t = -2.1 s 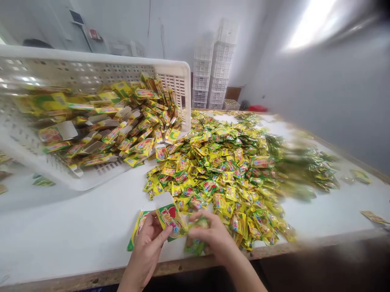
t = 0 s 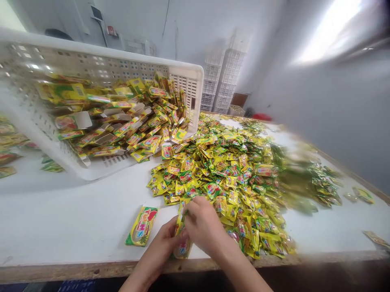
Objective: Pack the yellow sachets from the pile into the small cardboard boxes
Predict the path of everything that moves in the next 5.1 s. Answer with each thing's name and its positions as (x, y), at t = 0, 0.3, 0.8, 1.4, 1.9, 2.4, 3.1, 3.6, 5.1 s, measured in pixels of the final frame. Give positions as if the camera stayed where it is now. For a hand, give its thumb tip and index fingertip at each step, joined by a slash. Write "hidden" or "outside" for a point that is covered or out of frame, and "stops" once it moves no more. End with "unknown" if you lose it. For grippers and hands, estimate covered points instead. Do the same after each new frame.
left hand: (191, 230)/(195, 216) (189, 230)/(194, 221) (190, 230)/(192, 221) (191, 232)/(195, 222) (189, 231)/(191, 214) (189, 231)/(191, 215) (177, 223)/(178, 214) (179, 223)/(179, 214) (123, 227)/(128, 220)
right hand: (191, 215)/(185, 216) (191, 217)/(186, 202) (191, 213)/(184, 203) (189, 212)/(185, 216) (183, 231)/(182, 224) (189, 221)/(188, 216) (185, 221)/(181, 216) (181, 220)/(182, 219) (195, 204)/(200, 203)

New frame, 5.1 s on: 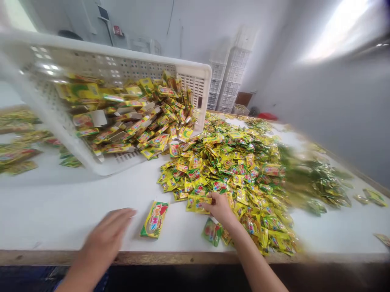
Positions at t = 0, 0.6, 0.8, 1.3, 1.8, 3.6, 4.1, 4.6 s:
small yellow cardboard box: (155, 219) (174, 217) (176, 218) (191, 224) (194, 230) hidden hidden hidden
bunch of yellow-green sachets: hidden hidden hidden hidden hidden hidden (230, 203) (208, 229)
left hand: (136, 218)/(140, 212) (171, 223)/(168, 203) (173, 224)/(173, 204) (190, 225)/(189, 206) (198, 229)/(198, 220) unknown
right hand: (203, 201)/(207, 199) (202, 205)/(202, 199) (201, 206)/(202, 203) (203, 216)/(202, 221) (191, 228)/(191, 230) (224, 198)/(224, 195) (232, 202)/(232, 196) (211, 228)/(212, 227)

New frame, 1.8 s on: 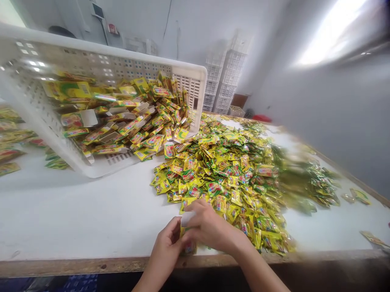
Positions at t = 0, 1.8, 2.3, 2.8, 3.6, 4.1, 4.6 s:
small yellow cardboard box: hidden hidden hidden hidden (178, 218) (186, 230) (186, 235)
bunch of yellow-green sachets: hidden hidden (226, 205) (203, 232) (195, 204) (193, 204) (188, 207)
right hand: (186, 232)/(186, 233) (219, 200)/(220, 197) (228, 204)/(228, 198) (206, 231)/(207, 230) (190, 208)/(195, 200) (197, 214)/(191, 209) (193, 218)/(191, 220)

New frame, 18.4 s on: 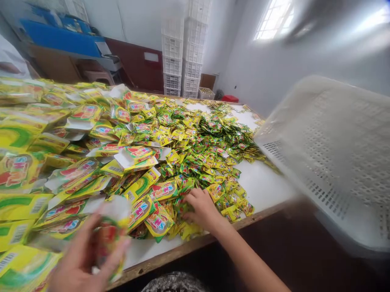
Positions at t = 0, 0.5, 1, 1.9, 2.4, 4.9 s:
small yellow cardboard box: hidden hidden (115, 240) (139, 232) (128, 237) (124, 243)
bunch of yellow-green sachets: (184, 208) (203, 202) (176, 205) (154, 217) hidden hidden
right hand: (183, 215)/(184, 204) (207, 204)/(204, 191) (175, 211)/(177, 211) (155, 222)/(152, 212) unknown

